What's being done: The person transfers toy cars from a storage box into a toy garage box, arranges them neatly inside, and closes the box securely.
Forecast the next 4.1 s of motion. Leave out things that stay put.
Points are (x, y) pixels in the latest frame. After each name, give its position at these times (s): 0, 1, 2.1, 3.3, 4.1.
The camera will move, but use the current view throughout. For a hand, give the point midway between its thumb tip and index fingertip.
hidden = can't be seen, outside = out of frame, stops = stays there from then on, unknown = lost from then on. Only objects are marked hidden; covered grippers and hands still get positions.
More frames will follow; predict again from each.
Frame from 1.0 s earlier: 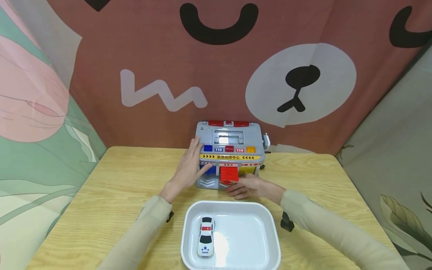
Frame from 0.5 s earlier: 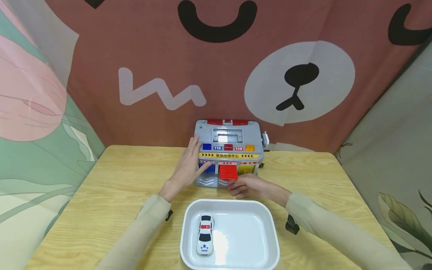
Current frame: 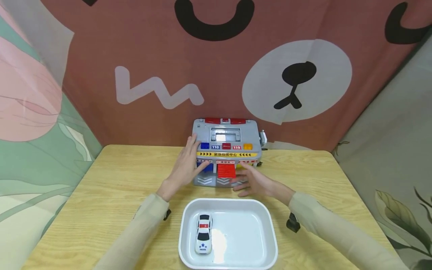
right hand: (237, 169) (239, 168) (246, 161) (219, 158) (222, 154)

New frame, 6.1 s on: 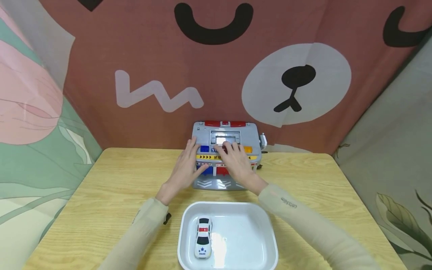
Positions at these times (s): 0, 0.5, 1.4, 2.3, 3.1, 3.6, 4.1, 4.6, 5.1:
right hand: (222, 154) (221, 156) (238, 152) (249, 155) (246, 158) stops

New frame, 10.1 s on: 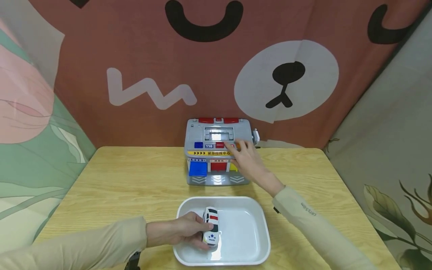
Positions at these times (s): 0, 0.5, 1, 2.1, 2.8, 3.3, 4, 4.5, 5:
white toy police car: (211, 227) (211, 220) (198, 213) (166, 193) (178, 187) (188, 186) (195, 184) (198, 183) (199, 181)
left hand: (213, 230) (212, 225) (198, 216) (165, 195) (176, 190) (185, 191) (192, 187) (195, 184) (197, 184)

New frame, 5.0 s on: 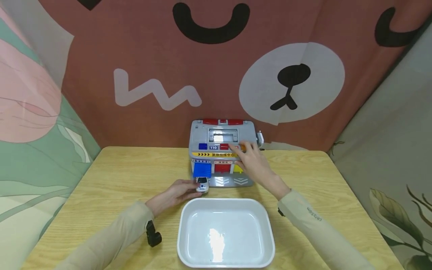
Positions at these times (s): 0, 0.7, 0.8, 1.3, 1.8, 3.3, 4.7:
left hand: (200, 185) (202, 184) (203, 184) (198, 178) (196, 172) (198, 166) (196, 148)

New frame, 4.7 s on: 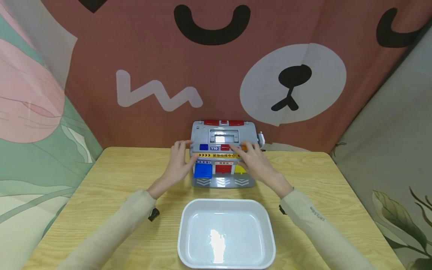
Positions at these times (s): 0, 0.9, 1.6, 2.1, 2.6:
left hand: (197, 149) (212, 154) stops

